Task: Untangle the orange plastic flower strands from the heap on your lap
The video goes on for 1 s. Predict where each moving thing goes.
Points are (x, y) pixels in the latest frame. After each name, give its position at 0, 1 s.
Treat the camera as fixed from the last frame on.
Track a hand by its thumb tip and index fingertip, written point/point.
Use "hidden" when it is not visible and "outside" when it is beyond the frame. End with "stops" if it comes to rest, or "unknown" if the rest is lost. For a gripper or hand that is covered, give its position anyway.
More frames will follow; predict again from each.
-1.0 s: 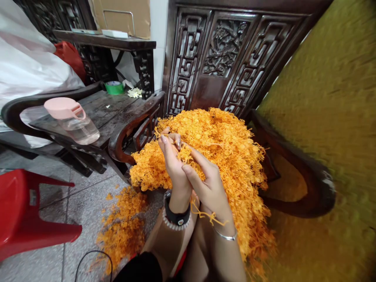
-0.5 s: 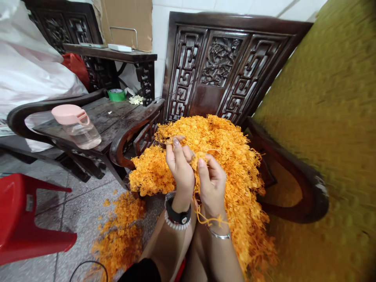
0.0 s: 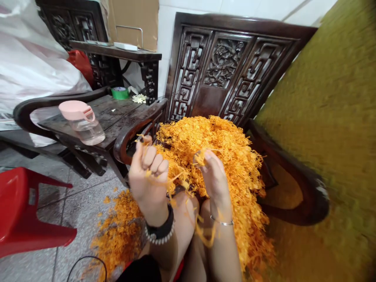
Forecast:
bare orange plastic flower stem: (182, 196) (150, 275)
small bunch of orange plastic blossoms: (201, 158) (157, 161)
left hand: (140, 144)/(144, 143) (21, 264)/outside
right hand: (204, 153)/(199, 156) (155, 160)/(154, 160)

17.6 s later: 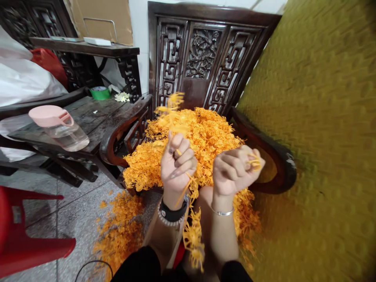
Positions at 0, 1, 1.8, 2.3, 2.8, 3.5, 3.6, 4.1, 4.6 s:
orange plastic flower strand: (179, 153) (198, 145) (193, 151) (198, 148) (210, 149) (176, 153) (187, 152) (201, 145) (198, 162)
small bunch of orange plastic blossoms: (254, 163) (207, 159) (223, 176) (216, 163) (215, 162) (257, 175) (233, 156) (224, 154) (224, 162)
right hand: (259, 150)/(249, 168) (196, 161)/(198, 165) (231, 166)/(232, 184) (205, 155)/(216, 173) (203, 156)/(212, 172) (266, 167)/(255, 182) (238, 149)/(234, 166) (214, 148)/(214, 161) (208, 164)/(208, 169)

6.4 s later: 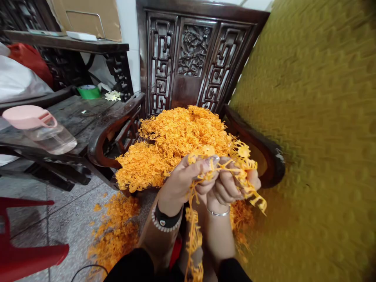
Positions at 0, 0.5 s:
orange plastic flower strand: (209, 171) (190, 167)
small bunch of orange plastic blossoms: (242, 174) (239, 157)
left hand: (216, 155)/(198, 175) (196, 146)/(200, 153)
right hand: (262, 171)/(246, 189) (245, 146)/(235, 165)

